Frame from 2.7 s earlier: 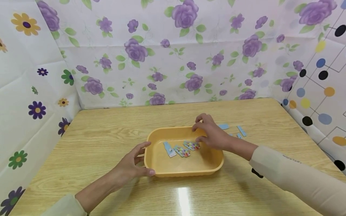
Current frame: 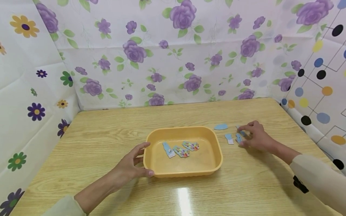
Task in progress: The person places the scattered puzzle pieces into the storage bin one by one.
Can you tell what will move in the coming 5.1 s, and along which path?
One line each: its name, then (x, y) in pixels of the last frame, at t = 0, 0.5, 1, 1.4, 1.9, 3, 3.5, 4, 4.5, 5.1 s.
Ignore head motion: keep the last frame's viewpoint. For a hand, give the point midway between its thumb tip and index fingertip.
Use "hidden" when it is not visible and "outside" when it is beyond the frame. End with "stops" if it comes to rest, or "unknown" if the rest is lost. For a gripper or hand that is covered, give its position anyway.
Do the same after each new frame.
small blue puzzle piece: (239, 139) (239, 138) (239, 139) (241, 136) (239, 131) (219, 127) (208, 131) (204, 137) (199, 144) (199, 144)
right hand: (234, 137) (234, 138) (234, 139) (234, 137) (234, 131) (216, 126) (204, 131) (199, 137) (200, 135) (202, 132)

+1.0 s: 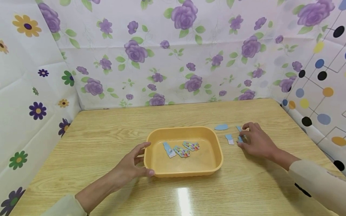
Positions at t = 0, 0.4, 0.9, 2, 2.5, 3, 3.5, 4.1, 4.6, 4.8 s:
small blue puzzle piece: (240, 139) (241, 137) (240, 131) (220, 127) (209, 131) (205, 137) (200, 144) stops
right hand: (234, 140) (235, 137) (235, 131) (216, 126) (204, 131) (200, 137) (201, 135) (203, 132) (209, 126) (211, 126)

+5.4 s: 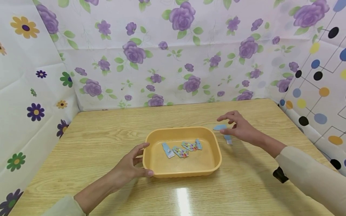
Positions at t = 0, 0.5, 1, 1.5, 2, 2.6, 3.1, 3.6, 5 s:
long narrow blue puzzle piece: (239, 131) (239, 131) (239, 131) (239, 131) (239, 131) (239, 131) (241, 130) (244, 129) (226, 126)
right hand: (215, 125) (223, 124) (228, 126) (233, 128) (234, 130) (234, 130) (236, 129) (239, 127) (221, 124)

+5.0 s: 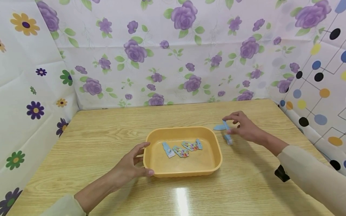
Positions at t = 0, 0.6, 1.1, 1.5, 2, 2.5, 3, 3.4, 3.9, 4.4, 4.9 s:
long narrow blue puzzle piece: (227, 126) (218, 126) (209, 130) (202, 134) (195, 139) (182, 155) (171, 167) stops
right hand: (222, 124) (214, 125) (205, 129) (197, 133) (190, 138) (177, 156) (167, 161) (171, 159) (182, 151) (192, 144) (202, 137)

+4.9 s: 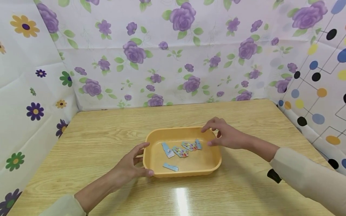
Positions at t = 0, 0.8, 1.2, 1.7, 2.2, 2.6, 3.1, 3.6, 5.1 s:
blue and white puzzle piece: (227, 139) (227, 139) (227, 139) (227, 139) (227, 140) (228, 140) (228, 137) (223, 129) (196, 158)
right hand: (201, 137) (213, 127) (219, 131) (222, 138) (223, 140) (223, 139) (224, 136) (220, 129) (192, 157)

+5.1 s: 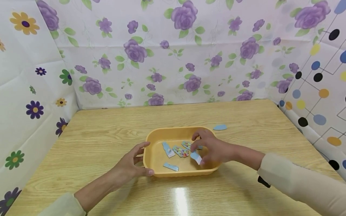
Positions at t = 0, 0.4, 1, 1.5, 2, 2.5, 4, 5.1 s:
right hand: (193, 157) (191, 158) (194, 146) (202, 131) (211, 122) (217, 123) (219, 127) (223, 122)

